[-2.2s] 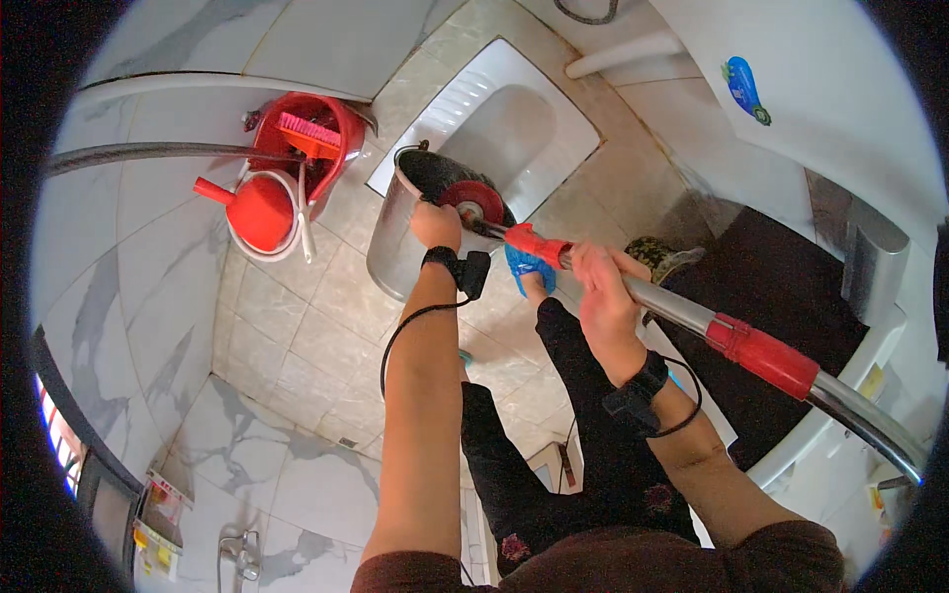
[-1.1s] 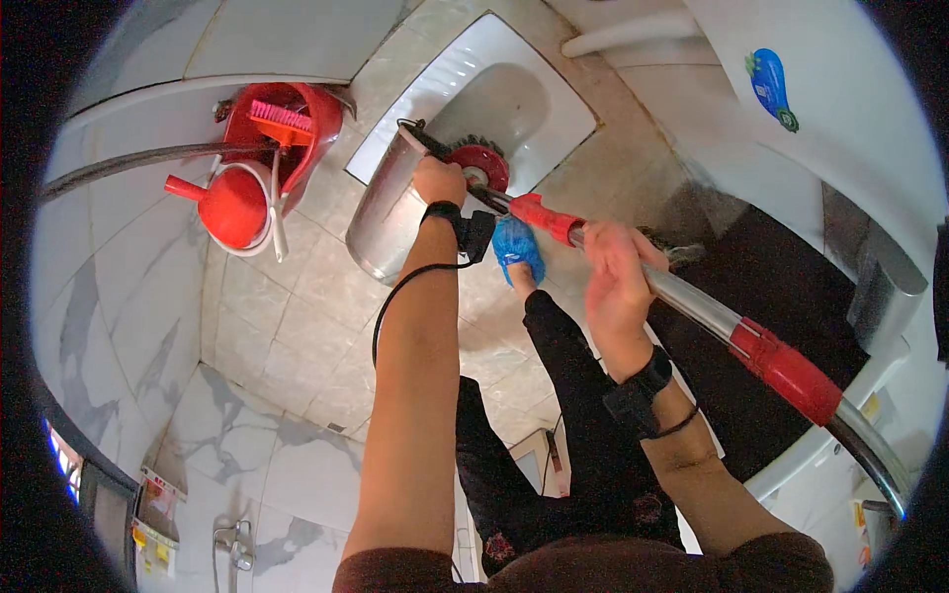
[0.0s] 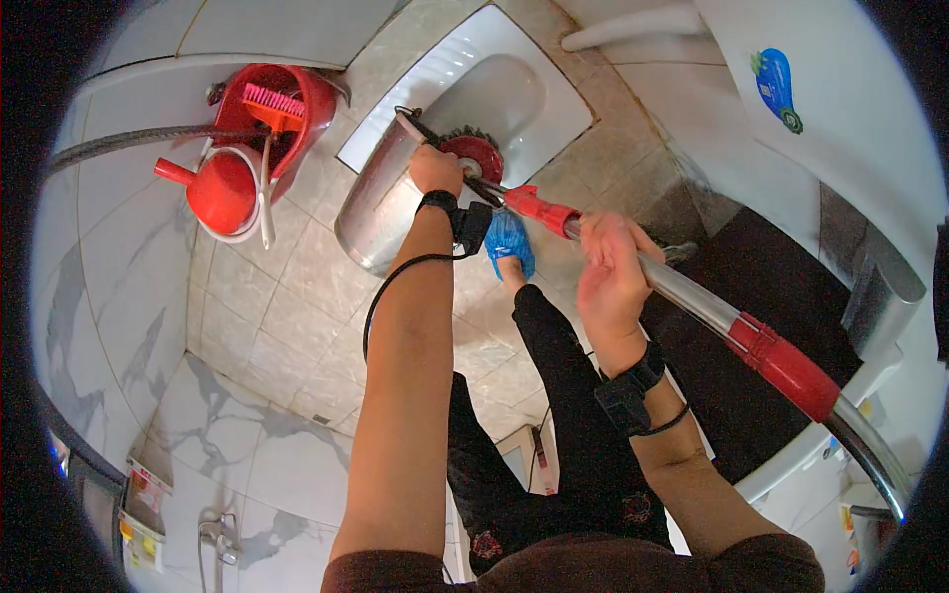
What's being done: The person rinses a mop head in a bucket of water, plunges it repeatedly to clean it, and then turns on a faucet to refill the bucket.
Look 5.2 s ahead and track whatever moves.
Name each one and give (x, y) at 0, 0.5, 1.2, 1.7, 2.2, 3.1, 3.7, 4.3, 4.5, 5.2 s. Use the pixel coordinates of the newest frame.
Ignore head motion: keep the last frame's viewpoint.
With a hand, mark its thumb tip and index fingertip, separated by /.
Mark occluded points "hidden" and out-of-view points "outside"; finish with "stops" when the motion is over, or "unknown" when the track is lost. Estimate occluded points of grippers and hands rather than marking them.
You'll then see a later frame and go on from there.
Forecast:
metal mop bucket: (383, 196) (371, 205) (395, 199) (347, 219) (359, 216) (364, 216) (368, 212) (318, 283) (304, 333) (285, 407)
spin mop with red and steel handle: (664, 280) (630, 373) (621, 381) (469, 431) (483, 307) (540, 262) (515, 254) (270, 515) (260, 504) (248, 547)
left hand: (447, 155)/(438, 157) (431, 168)/(426, 169) (364, 223)/(360, 215) (386, 195)/(376, 194) (409, 179)/(400, 180) (419, 186)/(412, 187) (422, 182)/(417, 181) (352, 283)/(348, 279) (349, 321)/(352, 323) (316, 401)/(319, 394)
right hand: (616, 216)/(618, 262) (605, 239)/(608, 283) (549, 235)/(550, 264) (485, 242)/(490, 272) (484, 197)/(487, 222) (485, 181)/(488, 210) (487, 174)/(488, 199) (380, 304)/(395, 319) (331, 358)/(334, 356) (260, 480)/(270, 478)

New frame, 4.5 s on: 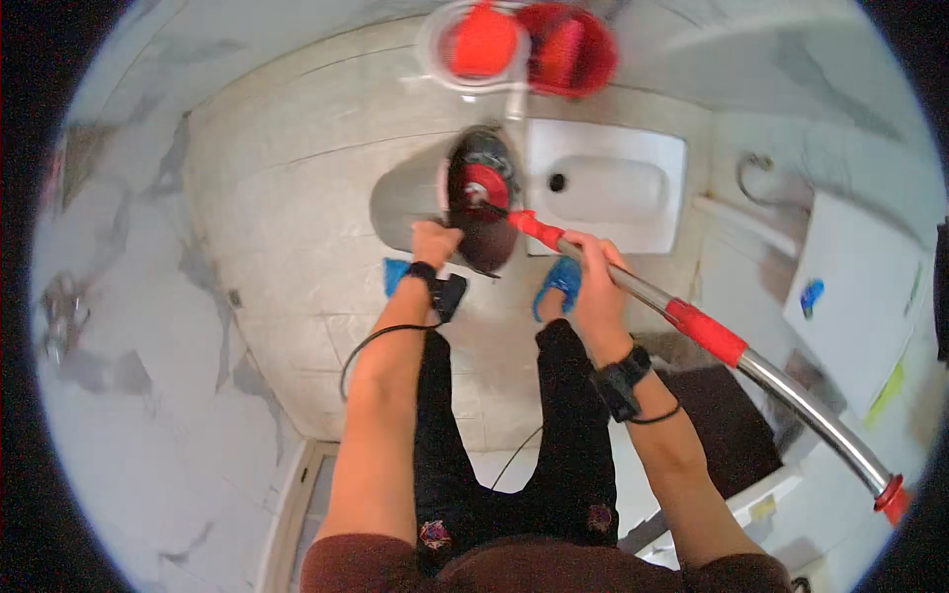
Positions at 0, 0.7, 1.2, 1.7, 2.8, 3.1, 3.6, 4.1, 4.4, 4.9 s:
metal mop bucket: (437, 200) (297, 237) (226, 219) (225, 224) (164, 239) stops
spin mop with red and steel handle: (652, 296) (234, 323) (208, 198) (207, 212) (180, 189) stops
left hand: (458, 232)/(449, 237) (300, 271)/(305, 269) (243, 258)/(248, 252) (239, 270)/(246, 266) (166, 350)/(168, 339) (109, 360)/(113, 351) unknown
right hand: (590, 246)/(577, 246) (235, 287)/(248, 297) (205, 183)/(212, 187) (202, 202)/(207, 207) (198, 255)/(204, 257) (133, 293)/(138, 292) (96, 308)/(101, 309) (87, 312)/(91, 316) (86, 307)/(93, 313) (79, 298)/(83, 293)

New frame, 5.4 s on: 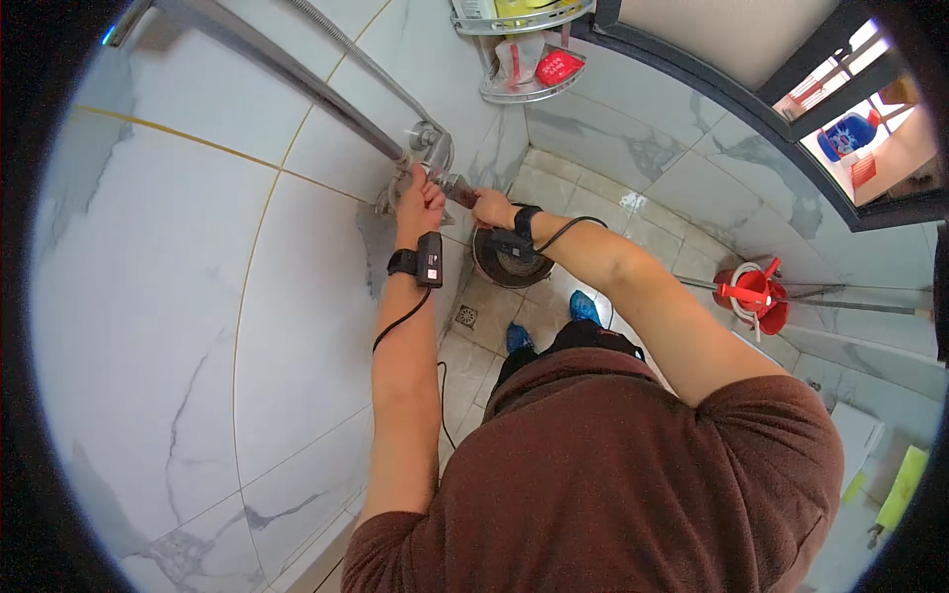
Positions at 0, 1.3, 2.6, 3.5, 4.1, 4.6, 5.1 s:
chrome faucet lever: (430, 163) (424, 193) stops
left hand: (413, 162)/(423, 178) (474, 244)/(485, 241) (474, 250)/(470, 231) (534, 253)/(530, 232) (745, 276)/(756, 250) (779, 300)/(787, 278) (791, 273)/(793, 253)
right hand: (473, 212)/(467, 204) (493, 217)/(491, 221) (462, 231)/(472, 226) (692, 346)/(692, 340) (750, 419)/(737, 415) (829, 365)/(821, 359) (886, 303)/(883, 304)

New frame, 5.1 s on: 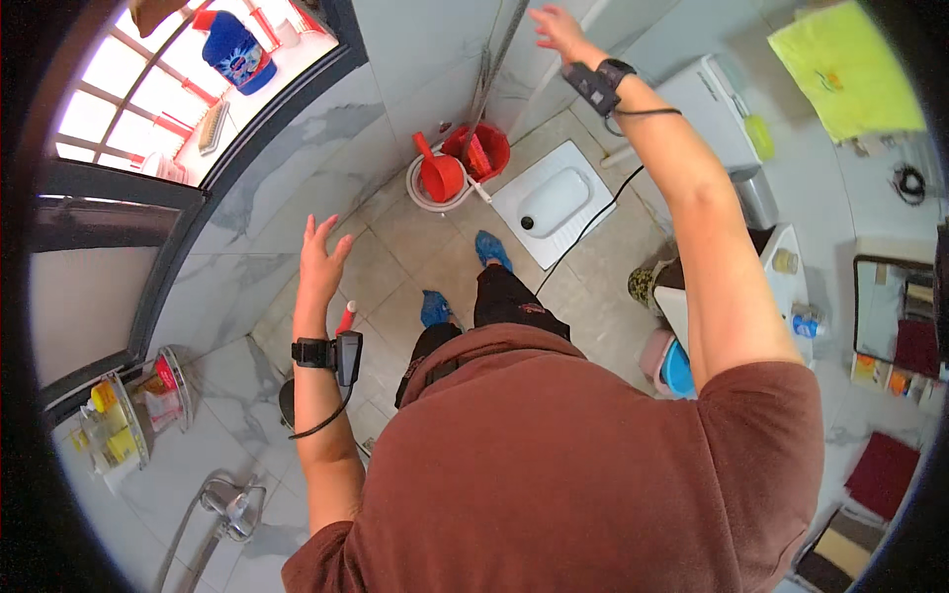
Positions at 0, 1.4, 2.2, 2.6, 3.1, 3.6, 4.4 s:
mop pole with orange disc head: (501, 52) (423, 83) (386, 68) (392, 48) (416, 69) (411, 88) (451, 65)
left hand: (350, 239)/(334, 216) (469, 13)/(464, 27) outside/(406, 10) outside (492, 3)/(471, 9) (459, 34)/(442, 39) (469, 53)/(456, 55)
right hand: (526, 11)/(535, 10) (453, 105)/(443, 109) (404, 95)/(399, 94) (405, 88)/(402, 89) (440, 106)/(437, 108) (421, 112)/(421, 114) (448, 117)/(431, 132)

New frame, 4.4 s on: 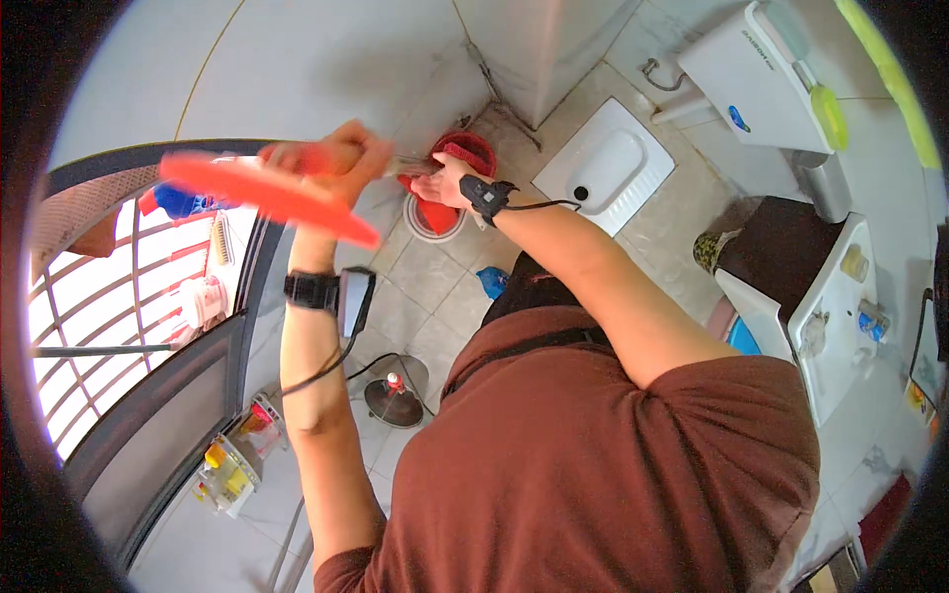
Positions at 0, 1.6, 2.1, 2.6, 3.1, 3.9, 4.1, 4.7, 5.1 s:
mop pole with orange disc head: (385, 163) (366, 196) (328, 161) (372, 55) (385, 40) (415, 27) (403, 41) (412, 37) (413, 37)
long metal tongs: (501, 98) (501, 98) (501, 98) (467, 61) (451, 60) (451, 57) (435, 70) (423, 50) (418, 51)
left hand: (390, 157)/(377, 166) (158, 279)/(197, 283) (188, 172)/(206, 191) (337, 26)/(333, 20) (373, 3)/(368, 22) outside outside/(390, 5) outside outside
right hand: (440, 153)/(428, 173) (452, 203)/(456, 206) (461, 160)/(463, 162) (467, 44)/(469, 41) (471, 50)/(477, 48) (487, 57)/(484, 48) (481, 71)/(481, 71) (479, 59)/(481, 60) (467, 59)/(471, 60)

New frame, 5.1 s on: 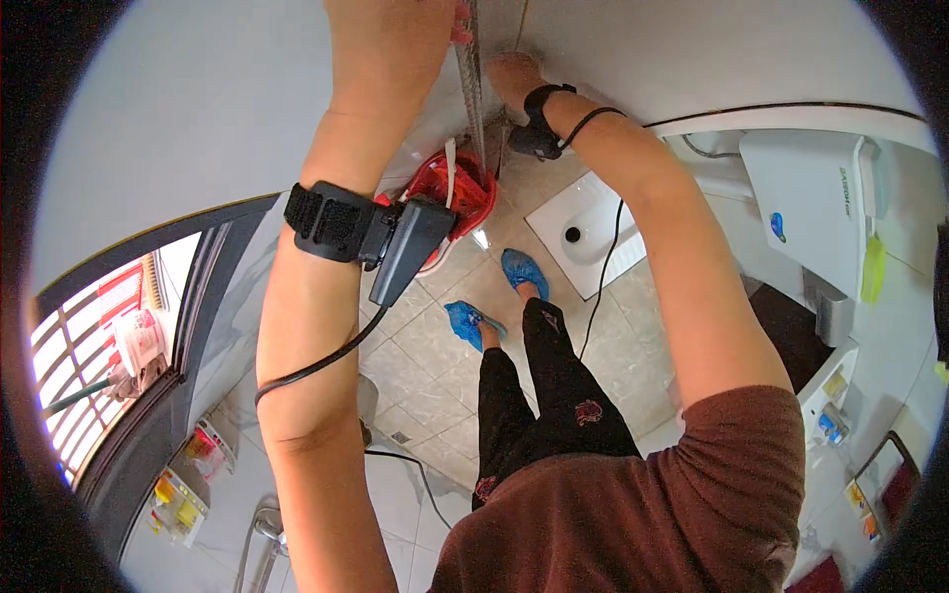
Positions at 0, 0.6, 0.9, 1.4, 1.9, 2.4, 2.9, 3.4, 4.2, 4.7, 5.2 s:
mop pole with orange disc head: (469, 59) (481, 44) (491, 40) (477, 38) (478, 34) (433, 69) (389, 97) (373, 80) (282, 233) (289, 334) (287, 346)
long metal tongs: (503, 133) (505, 138) (504, 157) (508, 131) (517, 124) (477, 136) (465, 140) (469, 136) (570, 204) (549, 157) (474, 135)
left hand: outside outside outside outside outside (418, 51)/(413, 57) (361, 83)/(360, 87) (349, 64)/(352, 67) (298, 174)/(316, 215) (293, 283)/(317, 314) (284, 296)/(305, 330)
right hand: (498, 73)/(501, 74) (502, 75)/(504, 73) (511, 129)/(513, 130) (509, 86)/(507, 84) (543, 123)/(544, 121) (511, 145)/(510, 141) (471, 117)/(473, 117) (490, 116)/(490, 115) (601, 205)/(601, 208) (576, 167)/(579, 176) (504, 123)/(507, 128)

